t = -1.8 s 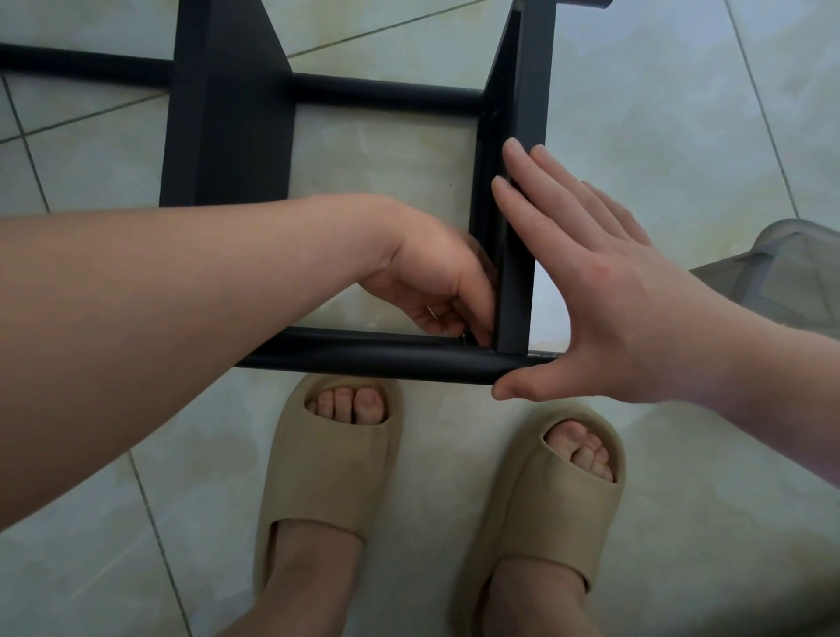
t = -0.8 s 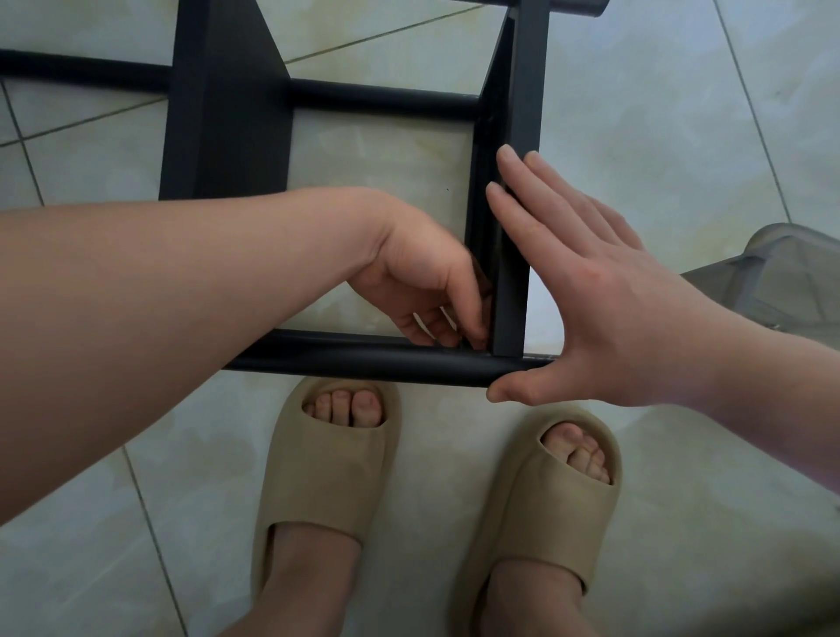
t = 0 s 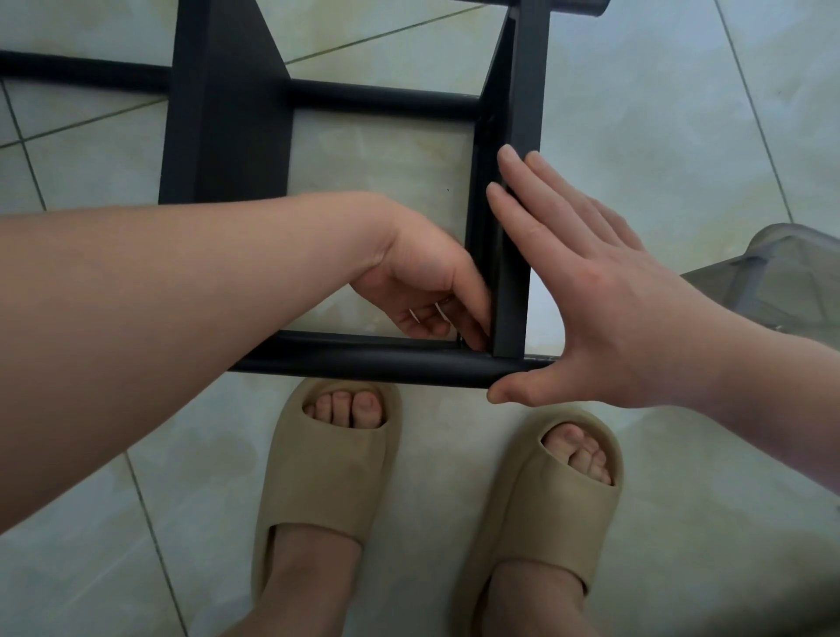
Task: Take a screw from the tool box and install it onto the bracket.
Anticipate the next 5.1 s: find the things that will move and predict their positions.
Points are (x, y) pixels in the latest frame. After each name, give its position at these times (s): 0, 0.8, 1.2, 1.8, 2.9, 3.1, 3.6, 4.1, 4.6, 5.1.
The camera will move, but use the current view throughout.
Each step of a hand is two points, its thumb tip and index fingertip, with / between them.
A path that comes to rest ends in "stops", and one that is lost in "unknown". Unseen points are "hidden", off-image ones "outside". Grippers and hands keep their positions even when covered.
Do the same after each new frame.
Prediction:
black metal shelf rack: (230, 116) (246, 118) (275, 147) (274, 317) (210, 152) (193, 151) (162, 214) stops
silver screw: hidden hidden hidden hidden hidden hidden hidden (828, 349) (787, 344) (799, 350)
left hand: (481, 341)/(492, 343) (445, 332)/(426, 351) (379, 376)/(392, 325) unknown
right hand: (485, 394)/(495, 189) (482, 398)/(492, 185) (502, 371)/(528, 199) unknown

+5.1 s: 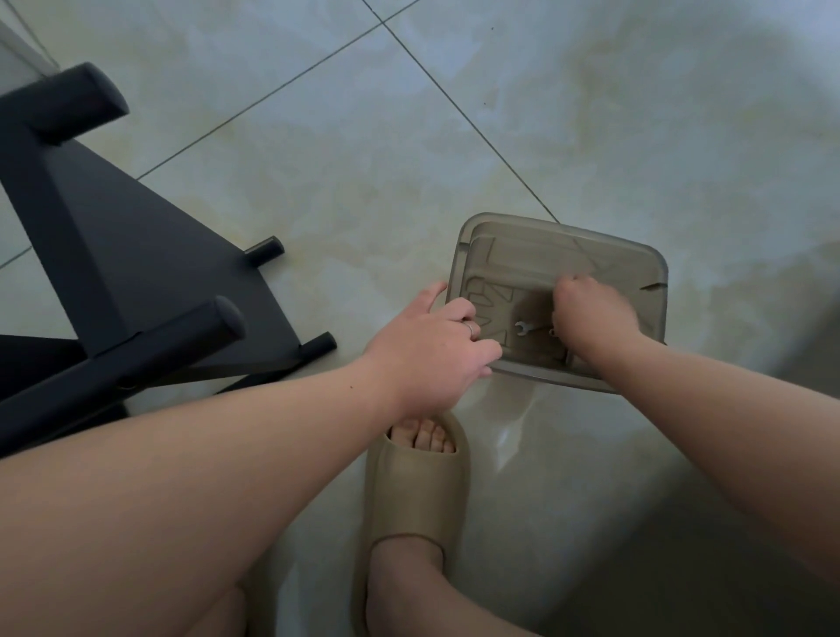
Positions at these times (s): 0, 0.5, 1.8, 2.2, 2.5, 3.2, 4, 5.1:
black metal shelf rack: (33, 374) (33, 374) outside (126, 412) (128, 411) stops
silver screw: (554, 290) (556, 293) (114, 401) (102, 402) (97, 406) (102, 391) (96, 386) (85, 381)
left hand: (489, 361)/(481, 353) (492, 372)/(503, 334) (15, 315)/(40, 373) (119, 305)/(149, 343) (113, 304)/(156, 338) (112, 302)/(152, 339) (116, 293)/(156, 333) (117, 285)/(155, 330)
right hand: (577, 303)/(572, 297) (564, 304)/(567, 302) (170, 387)/(151, 401) (167, 390)/(128, 412) (156, 394)/(109, 426) (151, 393)/(125, 414) (132, 391)/(125, 405) (124, 377)/(115, 392)

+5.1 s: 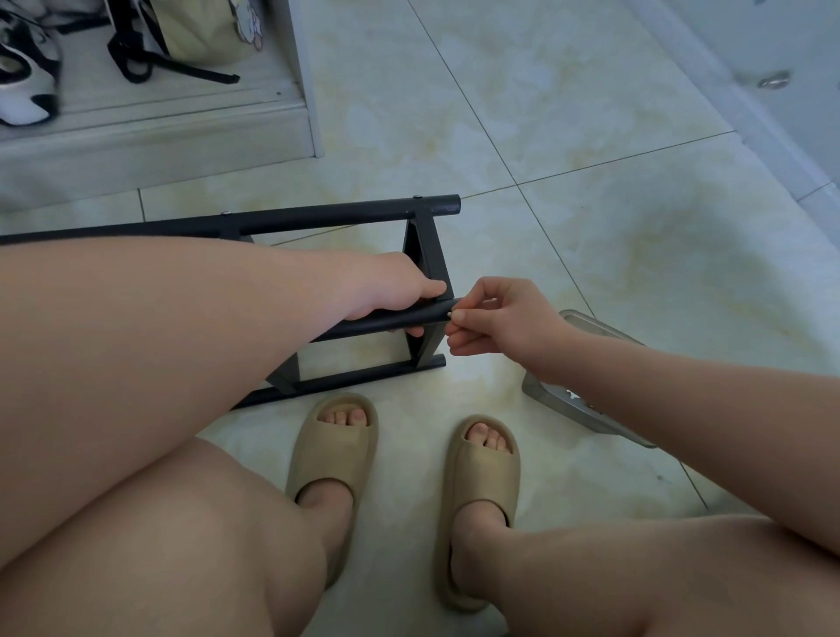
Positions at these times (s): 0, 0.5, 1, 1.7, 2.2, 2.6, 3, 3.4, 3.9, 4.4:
black metal shelf rack: (286, 370) (286, 370) (285, 371) (240, 248) (267, 300) stops
small metal nut: hidden hidden hidden hidden (628, 419) hidden hidden hidden hidden (617, 267)
left hand: (442, 283)/(431, 308) (444, 283)/(431, 306) (444, 284)/(433, 310) (440, 276)/(426, 260) (599, 358)/(589, 335) (570, 402)/(575, 389) (566, 403)/(556, 399) (566, 404)/(556, 400) (585, 395)/(583, 385) (511, 254)/(519, 298)
right hand: (457, 318)/(464, 320) (463, 318)/(465, 322) (460, 320)/(460, 322) (491, 315)/(499, 300) (638, 398)/(638, 346) (615, 404)/(599, 395) (595, 407)/(593, 400) (586, 402)/(587, 396) (599, 377)/(596, 376) (620, 273)/(618, 270)

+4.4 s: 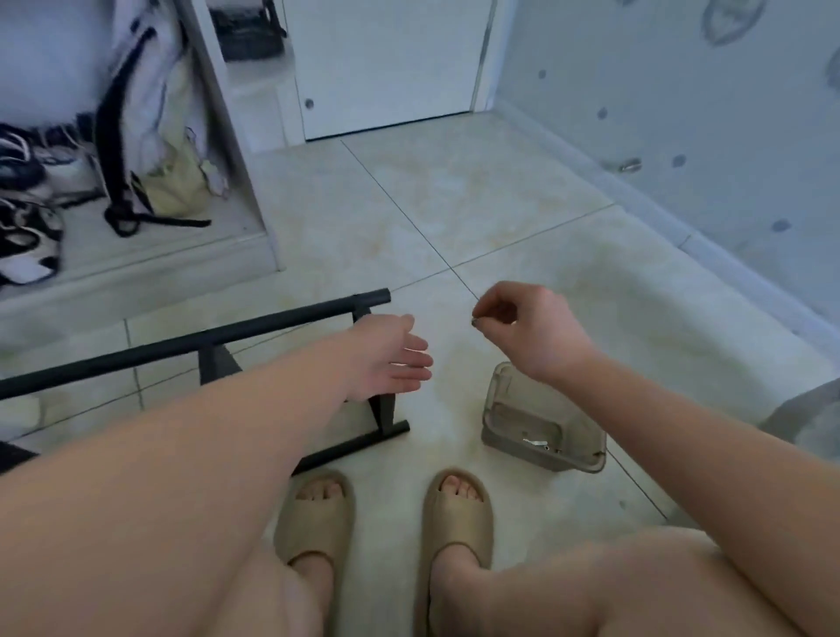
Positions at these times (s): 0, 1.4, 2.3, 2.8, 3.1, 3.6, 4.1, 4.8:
black metal shelf rack: (217, 364) (241, 400) (219, 491) (214, 479) (212, 489) (210, 503) (206, 506) (208, 489)
small metal nut: (474, 319) hidden hidden (319, 608) (338, 574) hidden hidden hidden
left hand: (413, 322)/(428, 353) (315, 432)/(341, 424) (305, 626)/outside (316, 605)/(310, 614) (332, 575)/(328, 585) (362, 636)/(365, 636) outside outside
right hand: (482, 323)/(476, 321) (385, 428)/(406, 415) outside outside/(374, 523) outside/(372, 516) stops

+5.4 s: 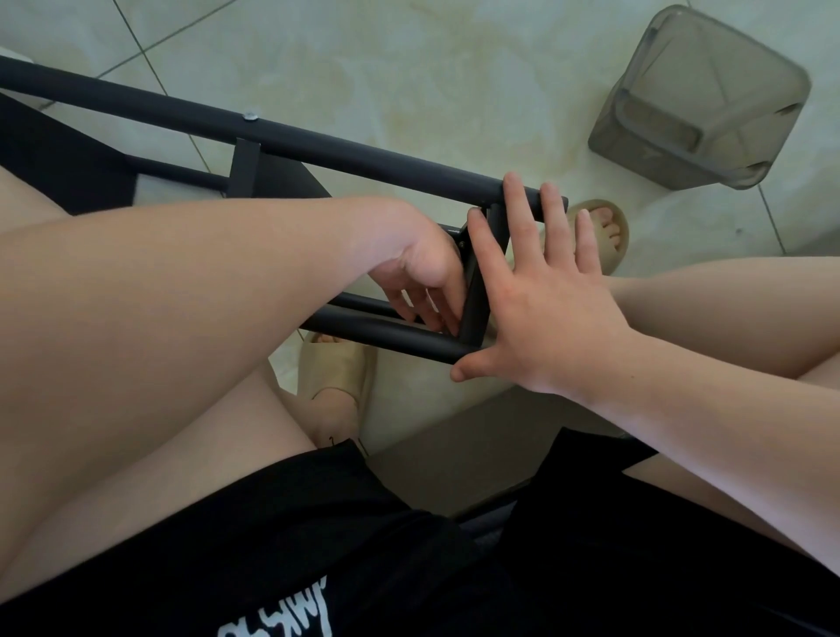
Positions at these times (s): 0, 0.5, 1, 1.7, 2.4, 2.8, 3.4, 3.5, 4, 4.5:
right hand: (444, 374)/(476, 205) (444, 374)/(478, 205) (444, 371)/(479, 203) (443, 369)/(478, 200) (443, 372)/(478, 203) (446, 373)/(477, 204) (443, 373)/(487, 193) stops

